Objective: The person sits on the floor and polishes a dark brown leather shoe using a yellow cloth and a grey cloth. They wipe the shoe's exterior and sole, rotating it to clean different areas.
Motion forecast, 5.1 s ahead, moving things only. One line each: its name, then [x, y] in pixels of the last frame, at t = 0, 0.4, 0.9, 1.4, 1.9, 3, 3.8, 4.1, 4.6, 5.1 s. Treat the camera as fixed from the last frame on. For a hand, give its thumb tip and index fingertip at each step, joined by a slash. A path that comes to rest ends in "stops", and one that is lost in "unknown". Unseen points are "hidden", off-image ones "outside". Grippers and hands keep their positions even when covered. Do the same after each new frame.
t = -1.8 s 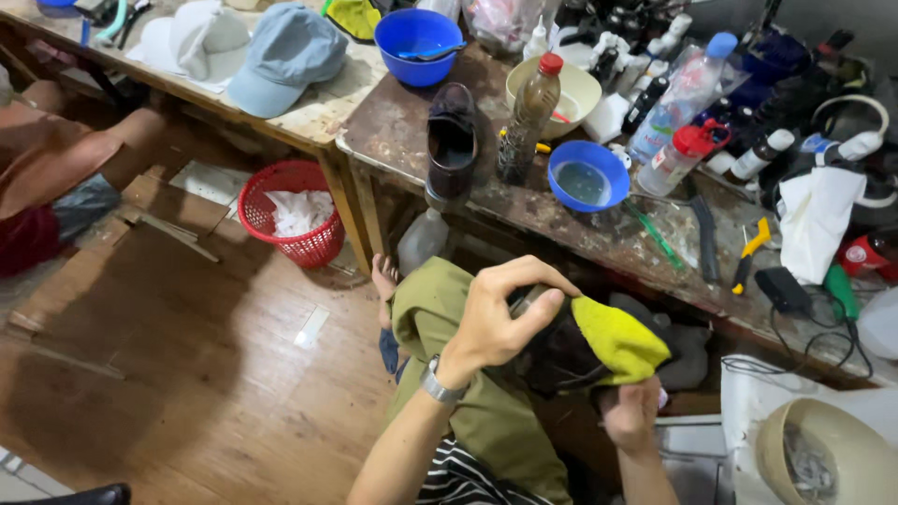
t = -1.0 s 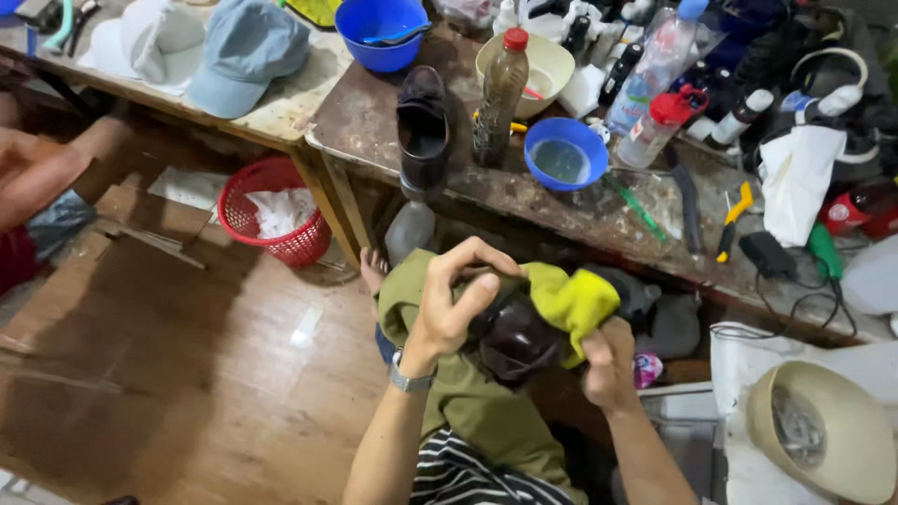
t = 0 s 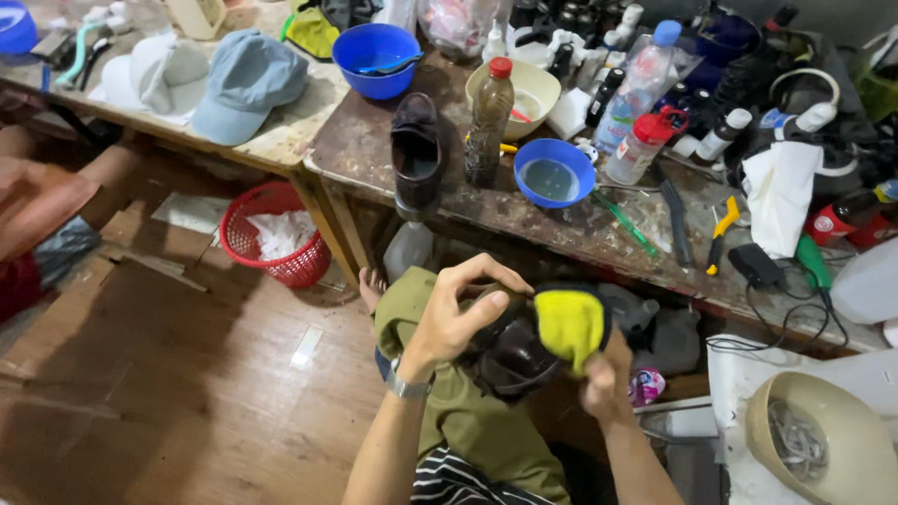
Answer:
dark brown leather loafer: [511, 351] [482, 352] [474, 366] [429, 345] [399, 330] [415, 326] [413, 319] [409, 316] [414, 306] [423, 305]
yellow and grey two-sided cloth: [571, 324] [547, 338] [512, 356] [495, 360] [461, 331] [520, 341] [551, 342] [482, 352] [496, 350] [480, 307]
left hand: [507, 301]/[520, 298] [478, 292]/[497, 302] [490, 308]/[506, 321] [408, 288]/[430, 298] [379, 267]/[397, 279] [381, 253]/[397, 263] [376, 246]/[392, 260] [379, 245]/[395, 257] [370, 234]/[387, 237] [372, 237]/[391, 233]
right hand: [600, 363]/[575, 338] [560, 378]/[556, 385] [539, 406]/[513, 377] [532, 360]/[520, 336] [465, 362]/[464, 358] [565, 334]/[538, 331] [598, 351]/[564, 322] [474, 399]/[474, 363] [493, 385]/[494, 372] [485, 338]/[474, 333]

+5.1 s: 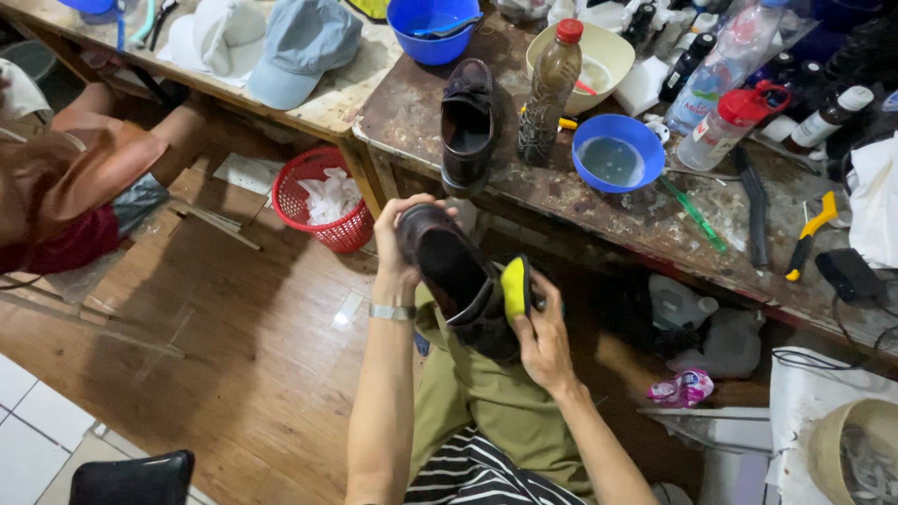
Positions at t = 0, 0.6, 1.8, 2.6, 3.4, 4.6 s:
dark brown leather loafer: [459, 283] [440, 296] [439, 295] [446, 277] [467, 272] [470, 261]
yellow and grey two-sided cloth: [518, 290] [510, 347] [518, 338] [519, 320] [558, 338] [518, 333]
left hand: [412, 209]/[432, 206] [377, 245]/[384, 245] [360, 251]/[372, 247] [352, 247]/[370, 243] [376, 226]/[394, 254] [423, 242]/[406, 255]
right hand: [521, 323]/[510, 317] [513, 373]/[514, 358] [511, 365]/[518, 357] [511, 358]/[514, 336] [582, 355]/[574, 347] [503, 369]/[503, 329]

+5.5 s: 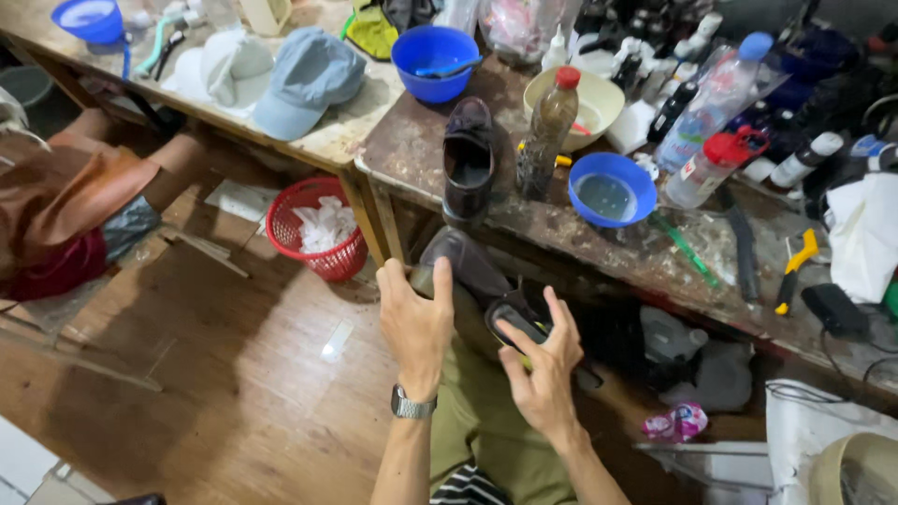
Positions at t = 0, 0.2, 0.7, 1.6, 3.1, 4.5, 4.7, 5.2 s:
dark brown leather loafer: [477, 275] [474, 272] [470, 275] [457, 304] [457, 327] [432, 355] [434, 363] [433, 369]
yellow and grey two-sided cloth: [514, 328] [508, 327] [499, 328] [526, 365] [535, 399] [533, 405] [531, 400] [528, 390]
left hand: [444, 268]/[417, 285] [437, 269]/[415, 285] [432, 277]/[413, 285] [383, 281]/[395, 290] [371, 295]/[396, 284] [387, 307]/[415, 300] [387, 315]/[414, 308] [383, 322]/[410, 316]
right hand: [507, 354]/[498, 331] [493, 351]/[492, 330] [476, 355]/[478, 327] [527, 398]/[521, 384] [542, 430]/[538, 426] [543, 436]/[537, 422] [528, 427]/[524, 414] [544, 429]/[541, 418]

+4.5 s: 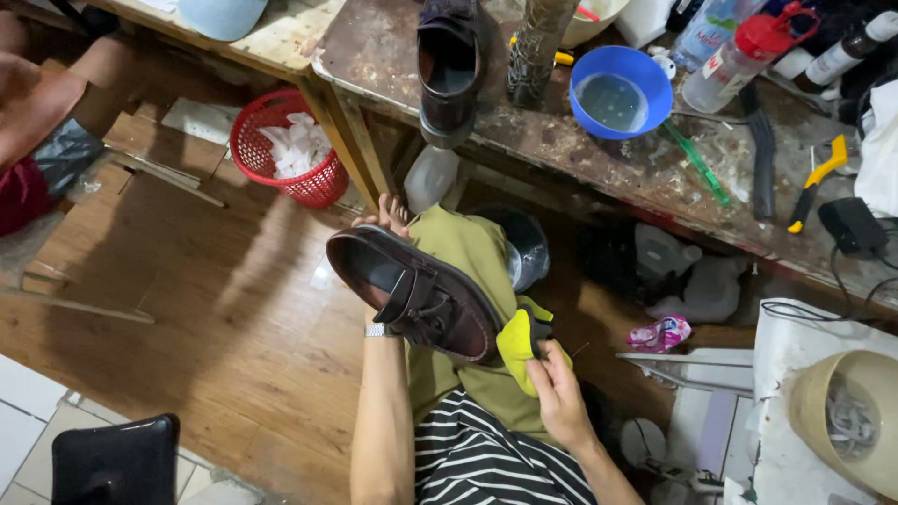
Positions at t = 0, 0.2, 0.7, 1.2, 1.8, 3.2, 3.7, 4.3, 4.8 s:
dark brown leather loafer: [415, 295] [417, 303] [416, 310] [427, 316] [433, 327] [466, 347] [515, 375] [530, 378] [543, 392]
yellow and grey two-sided cloth: [522, 341] [520, 337] [517, 327] [521, 325] [515, 320] [494, 296] [553, 314] [581, 301] [570, 324]
left hand: [363, 245]/[393, 236] [363, 253]/[393, 245] [359, 262]/[388, 254] [354, 253]/[380, 248] [374, 257]/[406, 254] [440, 285]/[489, 262] [498, 287]/[550, 295] [516, 295]/[539, 296] [535, 308]/[563, 309]
right hand: [532, 371]/[526, 357] [517, 364]/[513, 351] [533, 366]/[530, 354] [541, 360]/[537, 350] [535, 355]/[531, 352] [513, 336]/[506, 320] [582, 342]/[579, 332] [619, 332]/[611, 331] [605, 346]/[588, 341]

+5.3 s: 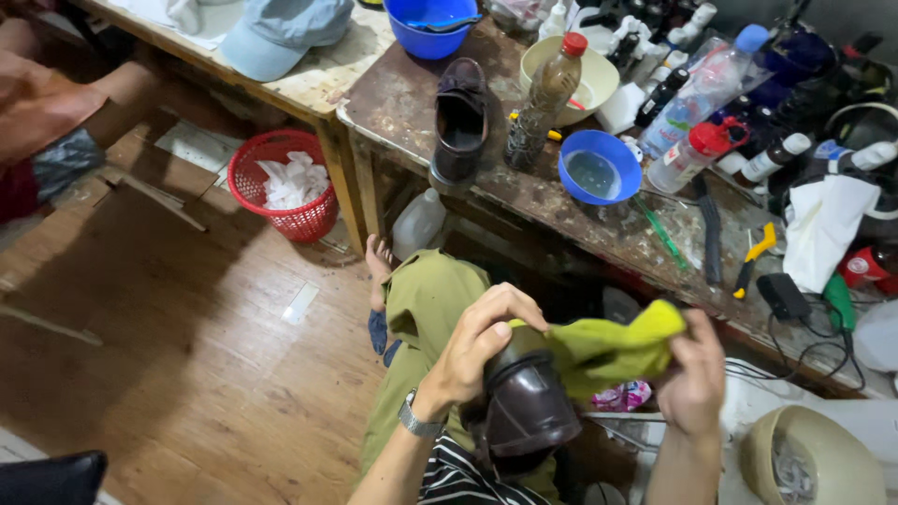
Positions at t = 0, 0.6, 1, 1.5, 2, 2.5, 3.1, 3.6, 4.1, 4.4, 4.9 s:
dark brown leather loafer: [525, 401] [526, 392] [522, 417] [523, 383] [552, 404] [521, 374] [459, 374] [460, 380] [460, 383] [473, 384] [481, 406]
yellow and grey two-sided cloth: [615, 348] [569, 359] [539, 348] [600, 390] [550, 323] [605, 283] [596, 391] [513, 379] [500, 365] [569, 375] [569, 406]
left hand: [511, 331]/[545, 338] [497, 325]/[529, 327] [509, 375]/[504, 315] [486, 319]/[515, 315] [495, 314]/[508, 303] [486, 312]/[509, 309] [417, 319]/[456, 317] [430, 319]/[464, 318] [439, 323]/[478, 324] [451, 325]/[483, 317] [469, 341]/[491, 332]
right hand: [671, 347]/[666, 324] [570, 414]/[553, 372] [580, 423]/[518, 391] [636, 352]/[621, 337] [546, 370]/[544, 333] [630, 339]/[640, 299] [617, 362]/[615, 352] [511, 421]/[492, 390] [526, 394]/[482, 377] [581, 394]/[543, 354] [582, 412]/[540, 381]

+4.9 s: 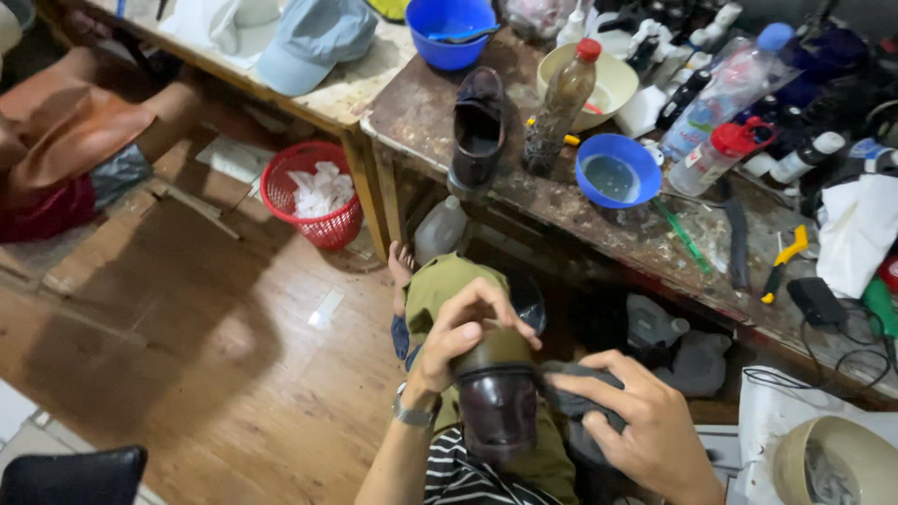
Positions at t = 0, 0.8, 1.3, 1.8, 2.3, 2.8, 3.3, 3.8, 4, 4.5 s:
dark brown leather loafer: [497, 398] [429, 365] [428, 360] [420, 364] [409, 365] [412, 362] [425, 364] [422, 354] [417, 350] [407, 353]
yellow and grey two-sided cloth: [586, 404] [516, 344] [529, 360] [524, 370] [489, 375] [464, 346] [470, 326] [557, 392] [510, 359] [543, 415]
left hand: [485, 335]/[508, 329] [388, 318]/[396, 313] [385, 309]/[392, 304] [374, 317]/[384, 294] [373, 316]/[379, 314] [395, 314]/[399, 311] [423, 313]/[426, 308] [376, 295]/[380, 291] [379, 293]/[386, 289] [344, 290]/[348, 291]
right hand: [600, 411]/[557, 378] [532, 362]/[495, 326] [535, 373]/[495, 344] [537, 377]/[498, 360] [485, 387]/[463, 364] [456, 359]/[454, 346] [453, 339]/[443, 325] [536, 397]/[527, 387] [504, 377]/[492, 349] [535, 422]/[513, 406]

